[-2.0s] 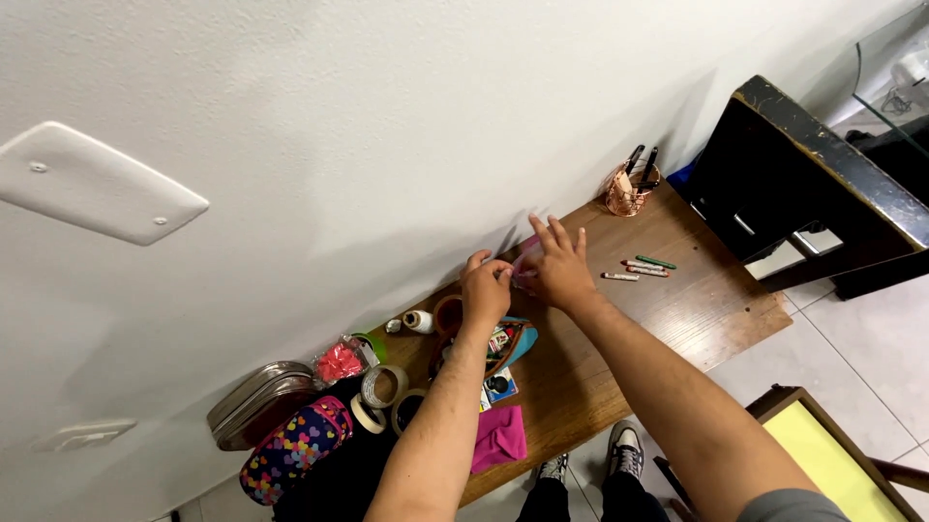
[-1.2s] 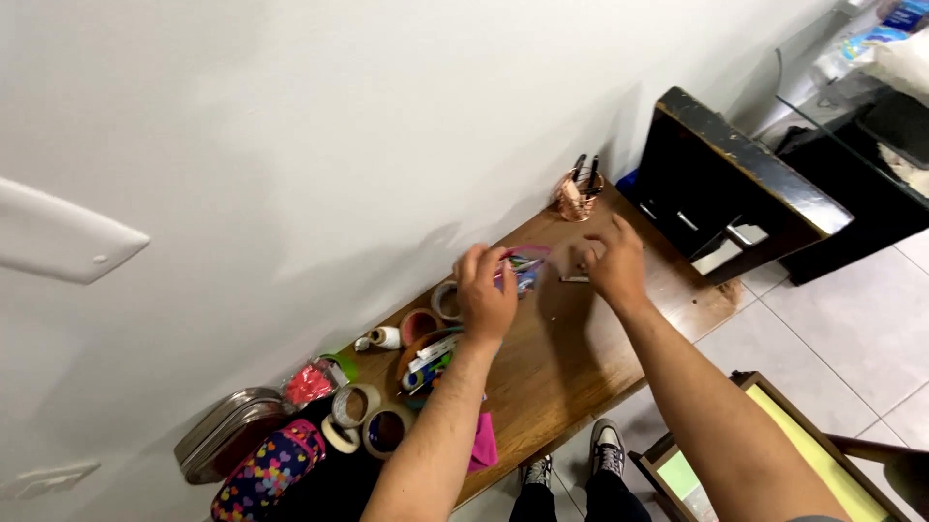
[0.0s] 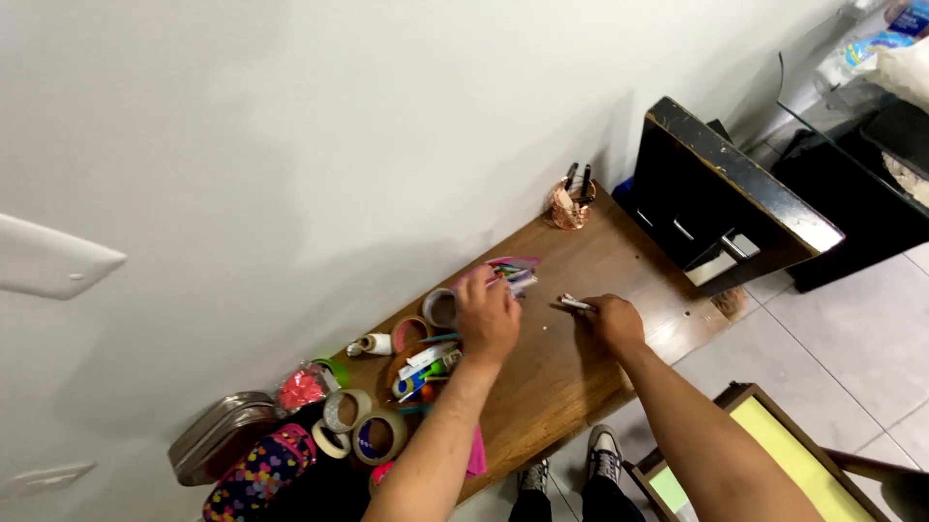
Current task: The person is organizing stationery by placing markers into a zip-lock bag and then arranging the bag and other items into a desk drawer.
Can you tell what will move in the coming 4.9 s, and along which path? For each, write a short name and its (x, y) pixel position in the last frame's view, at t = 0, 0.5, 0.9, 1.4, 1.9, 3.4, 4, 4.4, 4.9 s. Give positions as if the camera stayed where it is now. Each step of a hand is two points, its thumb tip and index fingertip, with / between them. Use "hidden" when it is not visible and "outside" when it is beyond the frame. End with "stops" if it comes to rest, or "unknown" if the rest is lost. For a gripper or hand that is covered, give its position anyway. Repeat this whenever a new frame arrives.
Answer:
clear zip-lock bag with pink seal: (514, 278) (502, 278) (493, 280) (492, 286) (452, 291) (519, 300) (491, 355) (410, 406) (407, 445)
small bunch of crayon markers: (575, 303) (514, 288) (524, 257) (498, 278) (478, 271) hidden hidden hidden hidden
left hand: (507, 297)/(504, 284) (498, 287)/(504, 272) (480, 281)/(473, 263) (495, 275)/(490, 264) (430, 287)/(424, 274) (484, 294)/(483, 288) (444, 312)/(446, 303) (360, 350)/(356, 351) (357, 400)/(358, 398)
right hand: (585, 312)/(581, 300) (517, 295)/(512, 279) (534, 267)/(533, 255) (510, 282)/(508, 268) (485, 275)/(486, 263) (560, 278)/(557, 270) (481, 313)/(477, 305) (395, 346)/(391, 335) (394, 378)/(391, 370)

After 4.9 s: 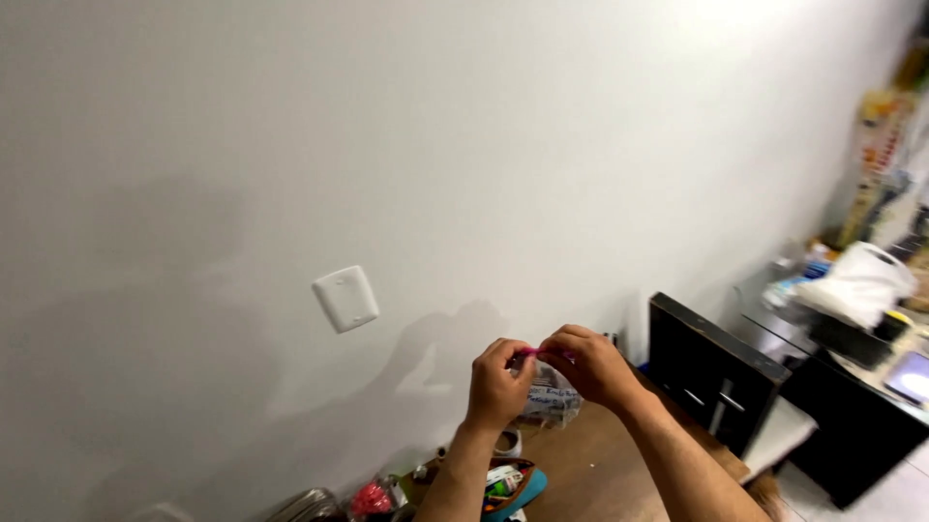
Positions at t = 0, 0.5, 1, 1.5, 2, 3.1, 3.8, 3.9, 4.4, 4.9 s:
clear zip-lock bag with pink seal: (549, 391) (590, 405) (626, 423) (652, 489) outside outside outside hidden hidden hidden
left hand: (531, 356)/(532, 354) (574, 373)/(581, 365) (603, 387)/(609, 382) (631, 440)/(633, 445) (695, 511)/(709, 507) outside unknown
right hand: (543, 357)/(541, 353) (589, 370)/(590, 367) (628, 392)/(636, 387) (650, 442)/(652, 440) (720, 517)/(719, 500) outside outside outside unknown

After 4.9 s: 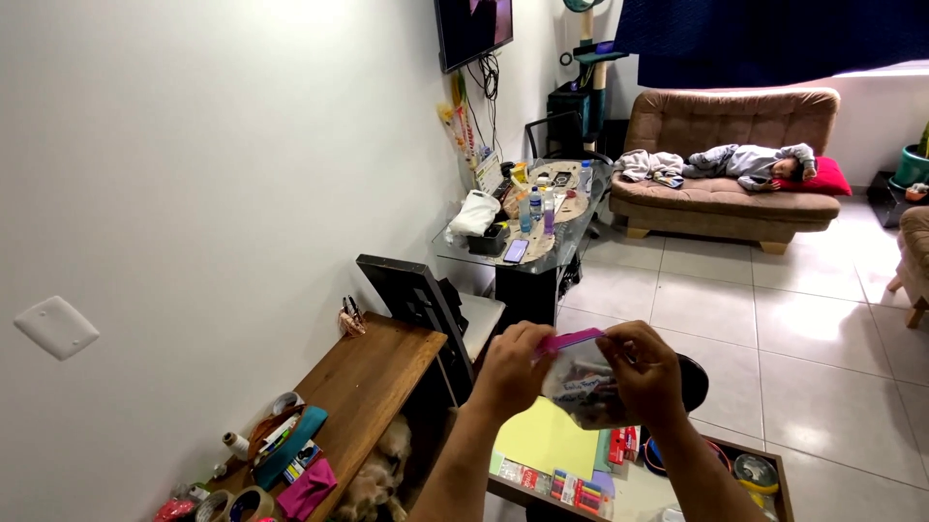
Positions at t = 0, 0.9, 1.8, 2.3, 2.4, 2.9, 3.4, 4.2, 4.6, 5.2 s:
clear zip-lock bag with pink seal: (588, 381) (581, 374) (563, 349) (552, 347) (546, 343) (558, 347) (570, 333) (540, 337) (552, 338) (545, 346)
left hand: (556, 351)/(553, 340) (542, 346)/(540, 344) (574, 394)/(566, 350) (547, 325)/(527, 335) (534, 324)/(525, 335) (553, 344)/(550, 356) (557, 335)/(534, 312) (488, 324)/(539, 308) (524, 324)/(557, 306) (500, 302)/(555, 321)
right hand: (599, 341)/(601, 340) (618, 334)/(618, 332) (605, 315)/(592, 311) (571, 357)/(566, 340) (571, 368)/(562, 328) (580, 352)/(571, 336) (566, 368)/(568, 332) (549, 348)/(555, 304) (598, 343)/(562, 322) (548, 340)/(552, 310)

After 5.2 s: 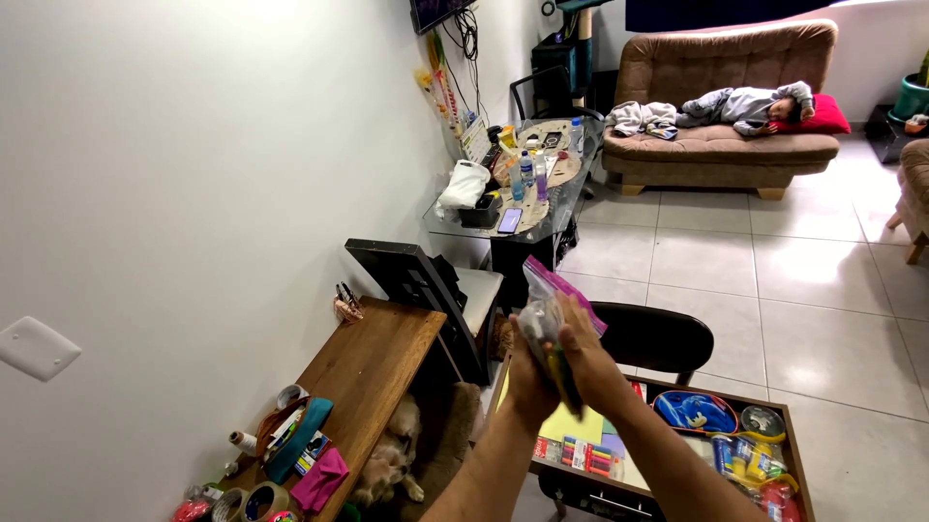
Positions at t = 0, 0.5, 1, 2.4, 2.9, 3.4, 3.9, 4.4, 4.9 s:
clear zip-lock bag with pink seal: (552, 334) (546, 318) (582, 326) (675, 326) (672, 321) (643, 312) (629, 305) (634, 303) (630, 310)
left hand: (499, 291)/(561, 308) (496, 305)/(548, 294) (517, 305)/(557, 300) (639, 306)/(661, 291) (611, 312)/(635, 288) (590, 298)/(618, 276) (566, 296)/(593, 277) (575, 297)/(600, 274) (573, 298)/(600, 284)
right hand: (554, 326)/(556, 291) (581, 309)/(591, 304) (602, 314)/(622, 285) (736, 354)/(711, 294) (756, 333)/(722, 285) (698, 341)/(691, 284) (723, 311)/(683, 273) (729, 307)/(693, 267) (715, 313)/(686, 278)

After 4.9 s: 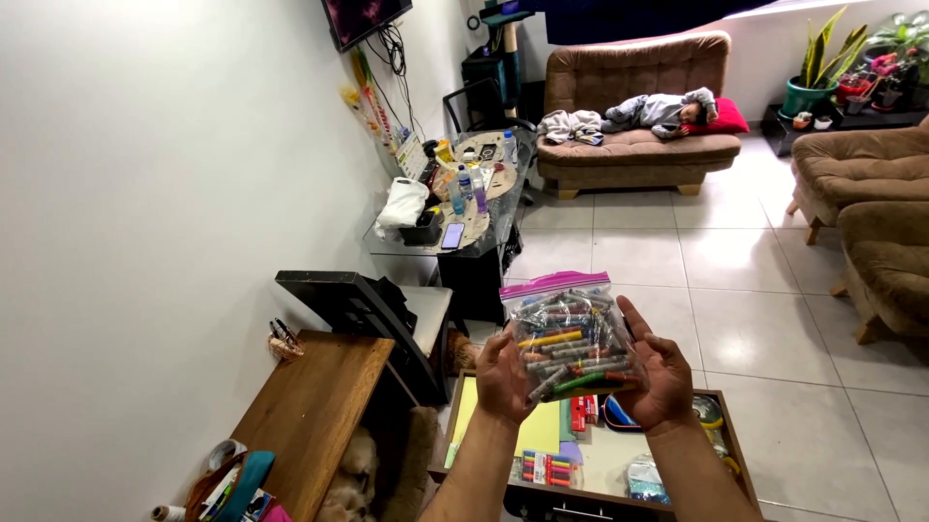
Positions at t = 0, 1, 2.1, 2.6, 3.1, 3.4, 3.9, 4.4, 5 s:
clear zip-lock bag with pink seal: (568, 338) (562, 348) (623, 422) (637, 433) (630, 435) (634, 435) (636, 436) stops
left hand: (510, 332)/(536, 313) (514, 336)/(535, 311) (610, 419)/(604, 401) (635, 434)/(629, 423) (631, 437)/(615, 422) (641, 463)/(640, 437) (643, 455)/(624, 416) (647, 449)/(636, 417) (646, 454)/(638, 418)
right hand: (647, 334)/(617, 298) (624, 351)/(611, 321) (651, 422)/(648, 407) (640, 442)/(648, 422) (633, 441)/(649, 424) (641, 438)/(652, 432) (657, 439)/(662, 439) (656, 441)/(660, 429) (649, 441)/(648, 431)

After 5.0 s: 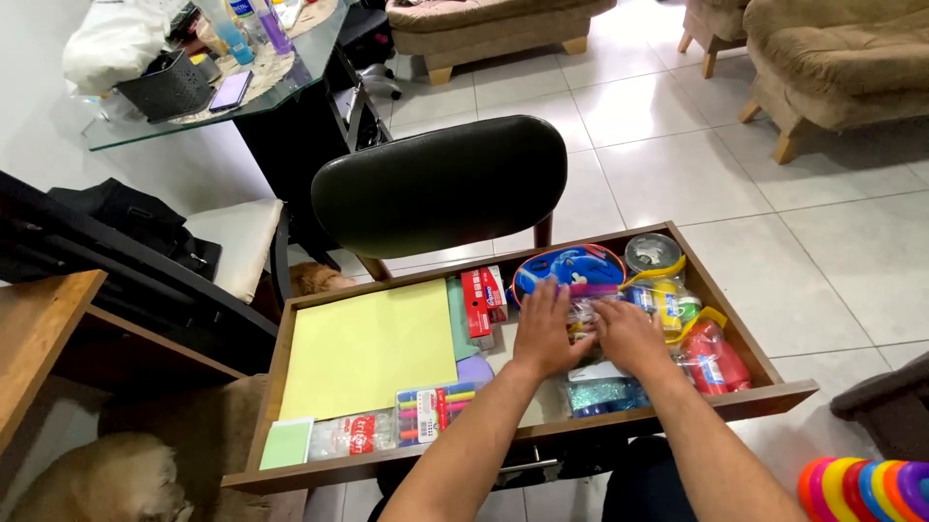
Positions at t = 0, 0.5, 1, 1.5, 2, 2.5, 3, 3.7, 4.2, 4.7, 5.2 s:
clear zip-lock bag with pink seal: (584, 316) (589, 315) (608, 318) (580, 298) (575, 303) (575, 303) hidden hidden hidden hidden hidden
left hand: (594, 341)/(570, 286) (599, 345)/(580, 294) (620, 347)/(601, 301) (594, 332)/(568, 277) (526, 83)/(434, 43) unknown
right hand: (593, 319)/(588, 307) (593, 296)/(596, 277) (623, 299)/(645, 286) (587, 265)/(605, 253) (613, 102)/(645, 121) outside/(382, 57) outside unknown

